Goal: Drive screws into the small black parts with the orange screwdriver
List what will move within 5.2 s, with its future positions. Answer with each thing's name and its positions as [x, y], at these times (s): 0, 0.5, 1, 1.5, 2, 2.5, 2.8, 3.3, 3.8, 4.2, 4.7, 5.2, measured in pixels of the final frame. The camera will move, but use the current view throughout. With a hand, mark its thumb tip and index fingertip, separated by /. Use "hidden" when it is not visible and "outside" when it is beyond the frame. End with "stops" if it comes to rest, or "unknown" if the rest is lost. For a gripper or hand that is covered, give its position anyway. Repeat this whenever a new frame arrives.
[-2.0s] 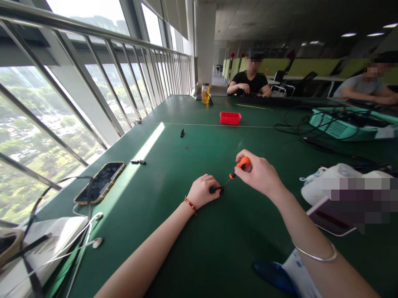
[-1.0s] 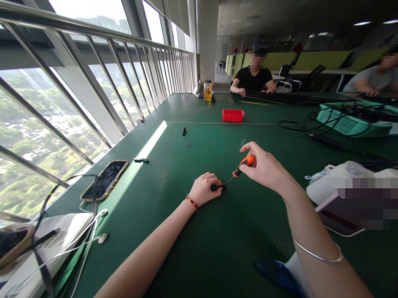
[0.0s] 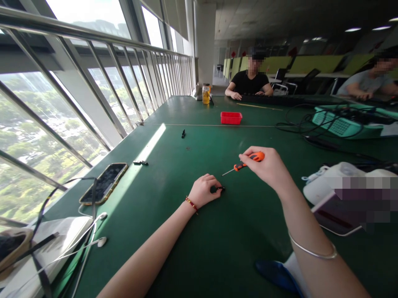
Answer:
orange and black screwdriver: [244, 165] [248, 165] [245, 174] [243, 175] [237, 167] stops
right hand: [239, 156]/[243, 162] [248, 166]/[246, 167] [244, 166]/[248, 173] [245, 165]/[246, 168] [237, 157]/[237, 163] [239, 156]/[240, 163] [237, 158]/[239, 163] [233, 164]/[236, 162] [238, 155]/[239, 165] [238, 154]/[238, 159] [233, 160]/[236, 158] [236, 158]/[237, 160]

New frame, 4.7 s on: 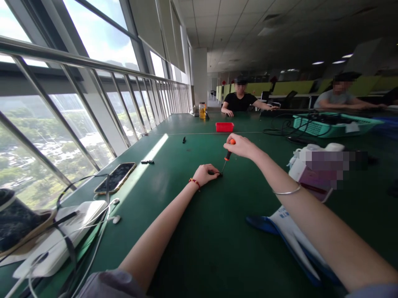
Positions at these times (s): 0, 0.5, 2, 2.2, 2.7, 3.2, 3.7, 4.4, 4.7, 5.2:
orange and black screwdriver: [228, 154] [230, 154] [231, 155] [233, 155] [238, 141] [226, 168] [227, 167] [239, 162] stops
small black plastic part: [216, 174] [216, 174] [217, 174] [217, 174] [218, 173] [217, 172] [219, 172] [218, 173] [218, 176] [167, 176]
left hand: [218, 175]/[219, 175] [218, 175]/[219, 175] [218, 175]/[220, 175] [218, 175]/[220, 174] [219, 174]/[220, 174] [217, 172]/[218, 172] [221, 174]/[221, 173] [219, 181]/[219, 182] [221, 179]/[221, 179] [171, 175]/[169, 177]
right hand: [225, 145]/[228, 146] [227, 144]/[229, 148] [229, 149]/[231, 148] [229, 147]/[232, 150] [231, 146]/[229, 148] [223, 177]/[222, 174] [225, 174]/[223, 172] [236, 165]/[234, 167] stops

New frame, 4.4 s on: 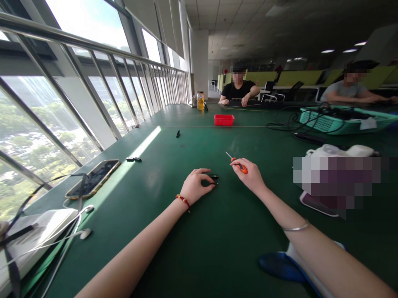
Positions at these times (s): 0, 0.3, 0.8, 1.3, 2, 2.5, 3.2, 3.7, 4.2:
orange and black screwdriver: [238, 164] [240, 164] [238, 166] [237, 165] [238, 165] [237, 164] [242, 160] [238, 147] [234, 153]
small black plastic part: [213, 176] [213, 179] [153, 178] [151, 178] [152, 178] [152, 178] [218, 175] [214, 174] [215, 174]
left hand: [214, 186]/[213, 186] [216, 183]/[216, 183] [158, 177]/[156, 178] [151, 176]/[147, 176] [151, 177]/[148, 177] [150, 175]/[146, 174] [219, 176]/[219, 176] stops
right hand: [234, 167]/[232, 169] [236, 167]/[234, 169] [234, 169]/[232, 170] [235, 170]/[232, 170] [235, 170]/[232, 170] [234, 170]/[232, 169] [238, 162]/[240, 158] [238, 132]/[240, 144] [232, 139]/[235, 150]

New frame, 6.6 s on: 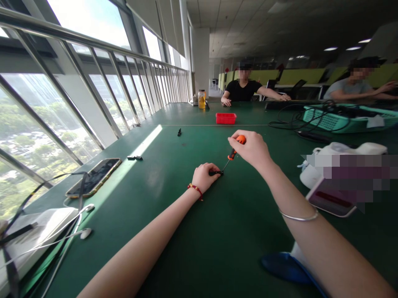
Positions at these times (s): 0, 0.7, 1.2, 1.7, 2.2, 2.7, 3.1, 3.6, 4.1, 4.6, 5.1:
right hand: [231, 141]/[233, 144] [231, 139]/[236, 146] [230, 142]/[233, 143] [229, 139]/[234, 147] [227, 143]/[231, 146] [222, 145]/[232, 145] [226, 146]/[231, 141] [227, 144]/[231, 140] [228, 140]/[235, 144] [229, 138]/[236, 146] [230, 142]/[234, 144]

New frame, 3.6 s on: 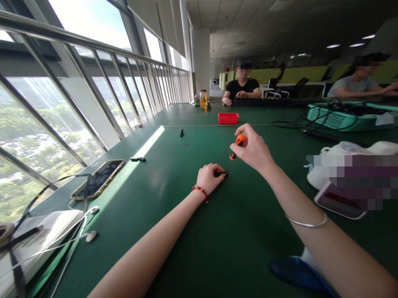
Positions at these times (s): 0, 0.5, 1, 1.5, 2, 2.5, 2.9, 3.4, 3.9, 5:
right hand: [232, 144]/[236, 140] [233, 141]/[240, 144] [234, 138]/[241, 147] [236, 142]/[239, 145] [234, 137]/[239, 149] [234, 139]/[240, 147] [233, 141]/[238, 148] [231, 145]/[237, 146] [231, 142]/[238, 149] [229, 142]/[235, 149]

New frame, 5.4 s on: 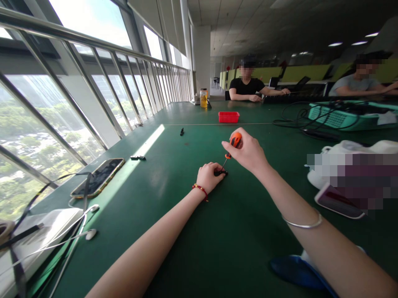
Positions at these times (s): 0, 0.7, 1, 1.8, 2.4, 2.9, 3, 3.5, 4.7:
orange and black screwdriver: [231, 151] [232, 155] [229, 153] [243, 136] [231, 165] [230, 167] stops
right hand: [226, 144]/[234, 144] [223, 147]/[228, 139] [225, 145]/[229, 146] [242, 126]/[241, 136] [228, 175]/[228, 172] [229, 176]/[228, 175] stops

